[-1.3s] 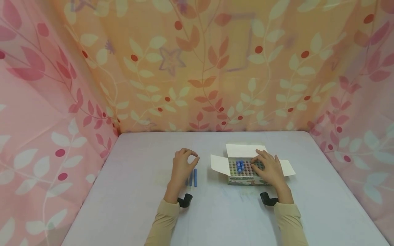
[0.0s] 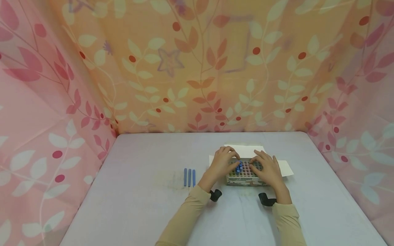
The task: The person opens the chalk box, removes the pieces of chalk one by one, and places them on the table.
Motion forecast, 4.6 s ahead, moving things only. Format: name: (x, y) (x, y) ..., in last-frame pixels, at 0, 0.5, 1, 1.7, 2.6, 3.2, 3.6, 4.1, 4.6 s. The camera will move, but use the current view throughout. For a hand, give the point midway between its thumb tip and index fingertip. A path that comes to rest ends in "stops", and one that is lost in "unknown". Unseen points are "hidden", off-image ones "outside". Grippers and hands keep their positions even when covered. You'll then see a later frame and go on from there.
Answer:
blue chalk stick: hidden hidden (239, 163) (238, 160) (227, 157) (198, 157) (183, 160) (175, 169) (178, 179)
left hand: (239, 162) (240, 163) (240, 162) (240, 155) (226, 152) (194, 152) (181, 155) (173, 160) (177, 169)

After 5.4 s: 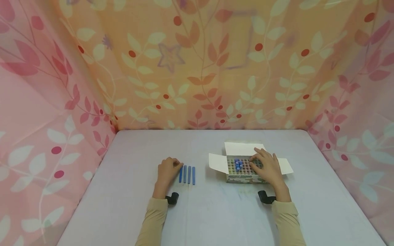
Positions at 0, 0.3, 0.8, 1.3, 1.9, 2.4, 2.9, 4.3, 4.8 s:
left hand: (180, 165) (179, 166) (179, 166) (186, 158) (210, 153) (231, 160) (240, 163) (242, 163) (242, 159)

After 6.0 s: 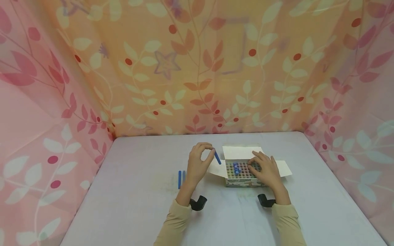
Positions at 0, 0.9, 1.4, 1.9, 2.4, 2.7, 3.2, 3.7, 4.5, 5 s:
blue chalk stick: (217, 157) (188, 166) (178, 175) (174, 180) stops
left hand: (214, 151) (185, 159) (177, 166) (174, 170) (173, 172) (174, 173) (174, 171) (185, 164) (230, 168) (240, 171)

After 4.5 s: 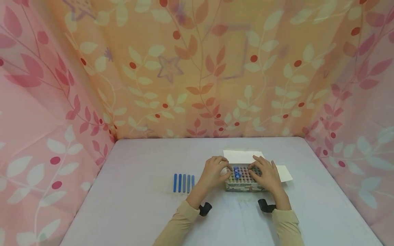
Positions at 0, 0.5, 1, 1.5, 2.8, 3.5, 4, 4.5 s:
pale blue chalk stick: hidden hidden hidden (240, 168) (216, 169) (191, 166) (174, 175) (170, 184)
left hand: (231, 172) (240, 175) (241, 174) (242, 171) (215, 166) (188, 163) (172, 169) (170, 175)

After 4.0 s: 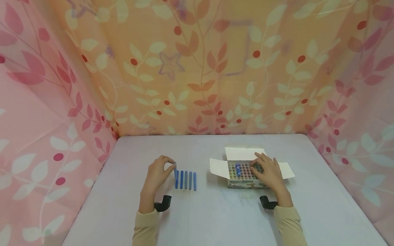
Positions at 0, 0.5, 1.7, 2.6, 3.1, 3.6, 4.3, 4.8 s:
pale blue chalk stick: (175, 172) (172, 181) stops
left hand: (174, 166) (172, 172) (173, 170) (199, 161) (220, 167) (229, 167) (237, 166) (238, 165)

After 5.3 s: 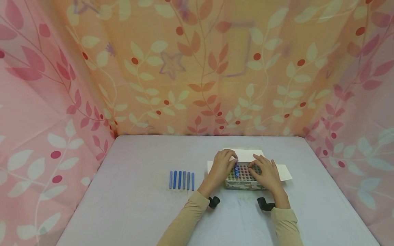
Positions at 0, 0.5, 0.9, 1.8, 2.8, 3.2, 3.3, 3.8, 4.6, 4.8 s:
dark blue chalk stick: (236, 165) (230, 162) (222, 161) (204, 164) (174, 168) (168, 176) (167, 177) (166, 180) stops
left hand: (237, 160) (230, 157) (221, 156) (203, 158) (173, 162) (167, 167) (166, 169) stops

